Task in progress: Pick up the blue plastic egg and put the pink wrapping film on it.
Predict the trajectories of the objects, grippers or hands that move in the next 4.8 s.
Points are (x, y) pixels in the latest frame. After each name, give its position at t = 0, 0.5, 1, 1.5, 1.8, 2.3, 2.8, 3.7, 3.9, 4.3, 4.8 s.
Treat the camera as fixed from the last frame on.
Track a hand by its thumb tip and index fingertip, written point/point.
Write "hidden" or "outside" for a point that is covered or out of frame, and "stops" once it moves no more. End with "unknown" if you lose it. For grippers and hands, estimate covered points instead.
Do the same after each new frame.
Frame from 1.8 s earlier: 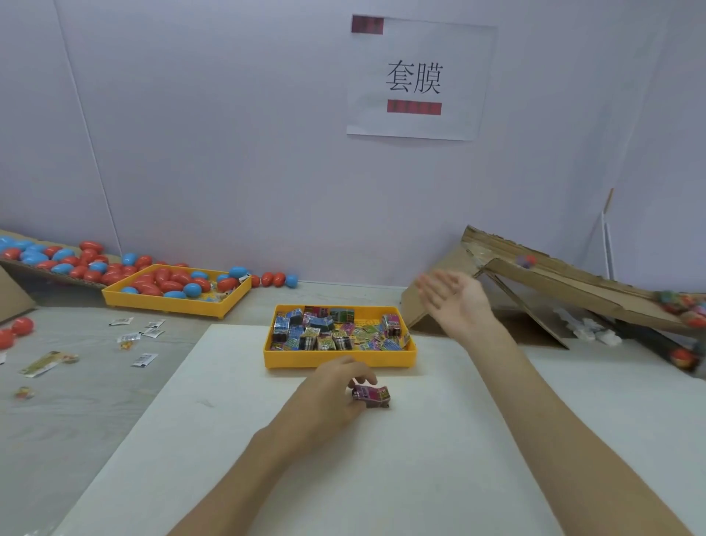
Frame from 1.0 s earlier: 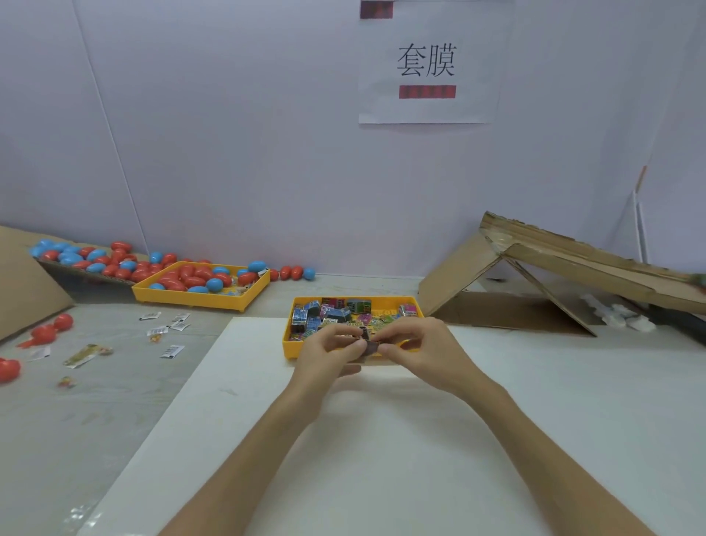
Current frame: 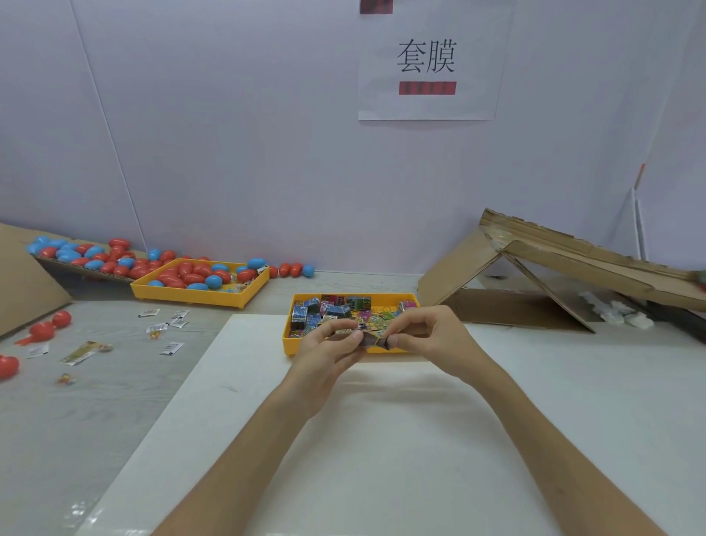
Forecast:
pink wrapping film: hidden (380, 329) (442, 281) (392, 328) (365, 322) (368, 325) (373, 328) (371, 332) (374, 332) (367, 331) (365, 332)
banded bundle of wrapping films: (374, 339) (368, 333) (351, 329) (396, 384) stops
left hand: (362, 334)/(360, 325) (355, 331)/(353, 323) (344, 328)/(344, 320) (385, 344)/(387, 337) (358, 316)/(368, 323) (363, 327)/(370, 332) (368, 327)/(369, 330) (368, 330)/(361, 337) (367, 336)/(365, 344) (364, 344)/(365, 350) (367, 343)/(371, 346)
right hand: (386, 338)/(384, 335) (395, 331)/(396, 333) (463, 283)/(458, 282) (392, 322)/(388, 320) (378, 336)/(373, 333) (366, 332)/(373, 328) (378, 325)/(373, 329) (377, 328)/(377, 331) (380, 323)/(375, 325) (379, 326)/(370, 305) (374, 337)/(364, 311)

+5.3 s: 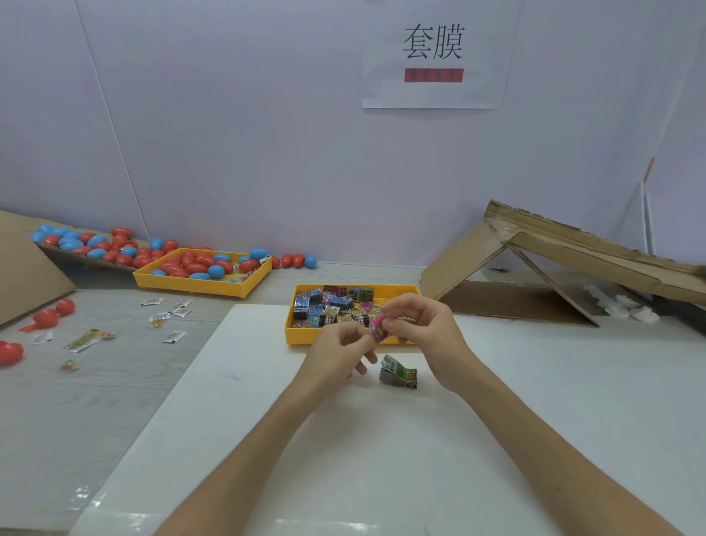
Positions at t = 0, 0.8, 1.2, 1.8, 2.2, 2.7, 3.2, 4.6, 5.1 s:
blue plastic egg: hidden hidden hidden hidden (251, 271) (363, 299) (312, 290) (372, 312) (373, 321)
pink wrapping film: (378, 326) (380, 324) (380, 323) (383, 325) (389, 323) (395, 307) (400, 307) (398, 308) (391, 316)
yellow tray of plastic eggs: (203, 274) (205, 272) (204, 272) (218, 299) (218, 298) (218, 298) (219, 300) (195, 330) (195, 330)
red plastic egg: hidden hidden (249, 265) (269, 290) (269, 288) (269, 288) (269, 289) (259, 314) (259, 314)
left hand: (374, 333)/(374, 350) (259, 265)/(258, 267) (220, 274)/(212, 275) (239, 304)/(235, 300) (264, 276)/(265, 265) (368, 308)/(362, 286) (306, 280)/(319, 289) (368, 309)/(374, 303) (368, 305)/(375, 314)
right hand: (379, 322)/(381, 311) (386, 321)/(383, 315) (390, 322)/(383, 316) (391, 322)/(386, 320) (396, 317)/(389, 314) (405, 312)/(399, 288) (410, 313)/(401, 290) (402, 311)/(402, 296) (398, 315)/(392, 302)

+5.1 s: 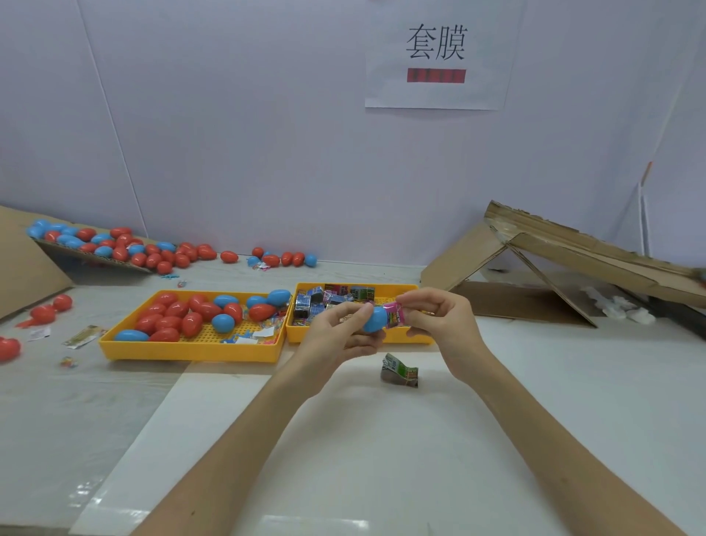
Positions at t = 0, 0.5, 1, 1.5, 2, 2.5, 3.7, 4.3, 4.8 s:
pink wrapping film: (394, 315) (386, 317) (389, 316) (388, 317) (379, 313) (376, 314) (381, 312) (380, 314) (383, 308)
left hand: (371, 304)/(378, 313) (365, 306)/(376, 314) (381, 321)/(382, 313) (384, 321)/(385, 304) (380, 318)/(379, 303) (376, 318)/(375, 301) (376, 318)/(378, 298) (378, 319)/(379, 302) (380, 317)/(380, 296)
right hand: (400, 314)/(395, 301) (398, 312)/(388, 305) (397, 320)/(390, 305) (394, 317)/(394, 308) (385, 318)/(385, 303) (376, 322)/(377, 306) (381, 318)/(384, 304) (383, 320)/(385, 308) (386, 313)/(389, 301)

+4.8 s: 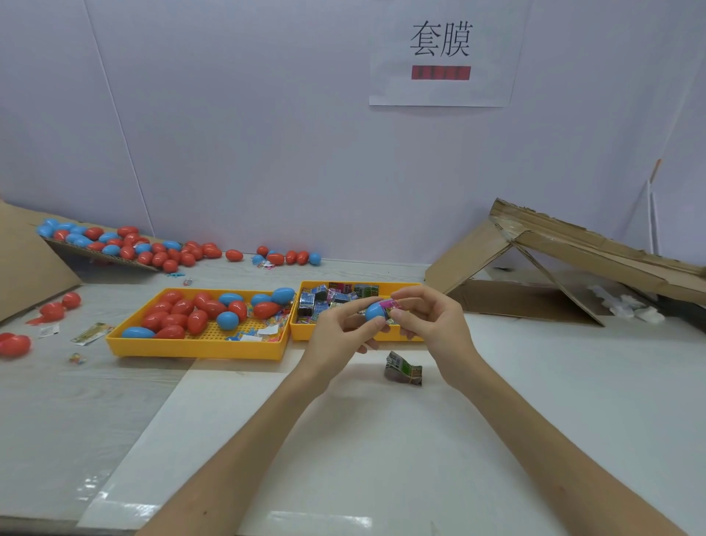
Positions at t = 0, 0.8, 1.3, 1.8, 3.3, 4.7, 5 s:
left hand: (384, 315)/(384, 294) (377, 313)/(381, 294) (378, 312)/(382, 298) (374, 311)/(375, 292) (380, 316)/(374, 314) (379, 306)/(390, 302) (379, 304)/(394, 302)
right hand: (390, 311)/(393, 299) (398, 311)/(396, 298) (393, 310)/(395, 301) (398, 305)/(396, 298) (384, 317)/(378, 309) (390, 310)/(378, 309) (393, 314)/(387, 313)

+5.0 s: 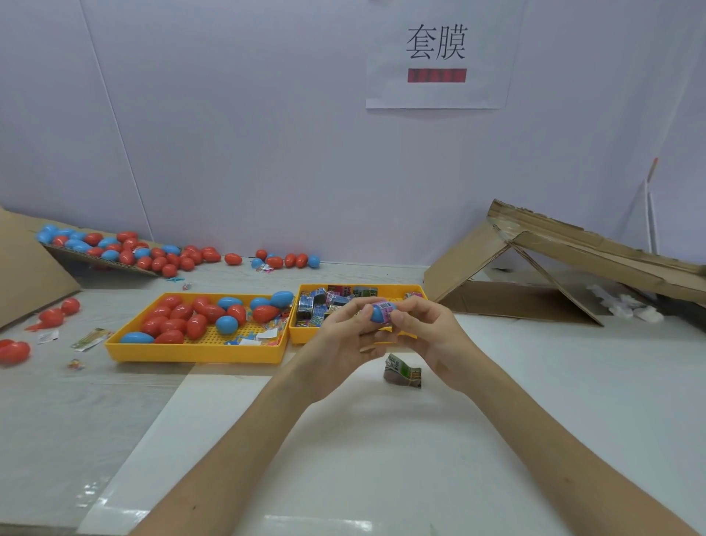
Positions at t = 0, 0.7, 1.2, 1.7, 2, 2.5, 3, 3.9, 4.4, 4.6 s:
left hand: (377, 307)/(392, 304) (375, 299)/(391, 298) (378, 308)/(390, 306) (377, 308)/(394, 308) (374, 305)/(391, 306) (380, 306)/(399, 308) (393, 328)/(392, 310) (381, 317)/(380, 306) (392, 329)/(385, 309) (391, 329)/(386, 310)

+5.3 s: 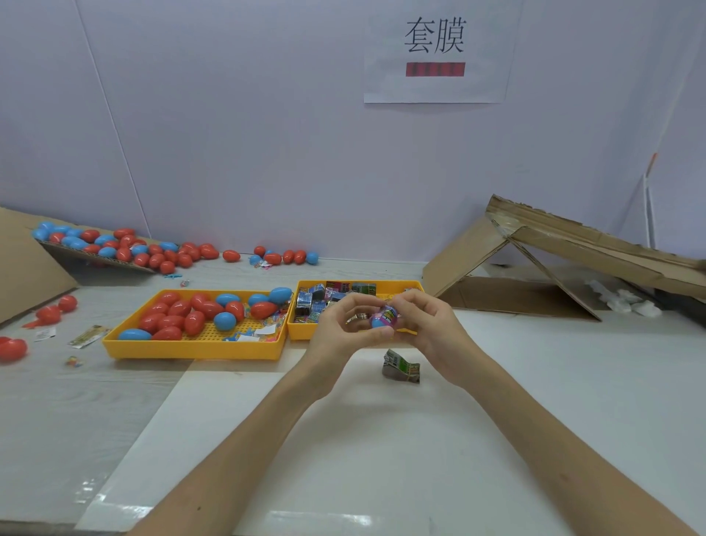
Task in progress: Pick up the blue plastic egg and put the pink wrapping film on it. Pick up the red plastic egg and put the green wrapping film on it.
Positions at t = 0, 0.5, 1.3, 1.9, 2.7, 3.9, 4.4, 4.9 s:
blue plastic egg: (383, 319) (380, 312) (388, 287) hidden hidden hidden hidden hidden
pink wrapping film: (386, 317) (384, 312) (387, 285) hidden hidden hidden hidden hidden
banded bundle of wrapping films: (400, 369) (400, 369) (400, 370) (394, 365) (387, 361) (381, 367) stops
green wrapping film: (402, 362) (402, 362) (401, 365) (395, 361) (387, 355) (382, 363) (391, 363) (412, 339)
left hand: (396, 330)/(387, 304) (379, 316)/(375, 303) (399, 367)/(407, 360) (389, 359)/(399, 356) (272, 307)/(276, 297) (378, 363)/(384, 339) (380, 364)/(384, 345) (382, 345)/(373, 326)
right hand: (393, 301)/(387, 310) (391, 303)/(382, 299) (393, 280)/(386, 283) (410, 325)/(400, 326) (401, 363)/(394, 363) (403, 371)/(397, 369) (415, 374)/(414, 370) (422, 334)/(425, 330)

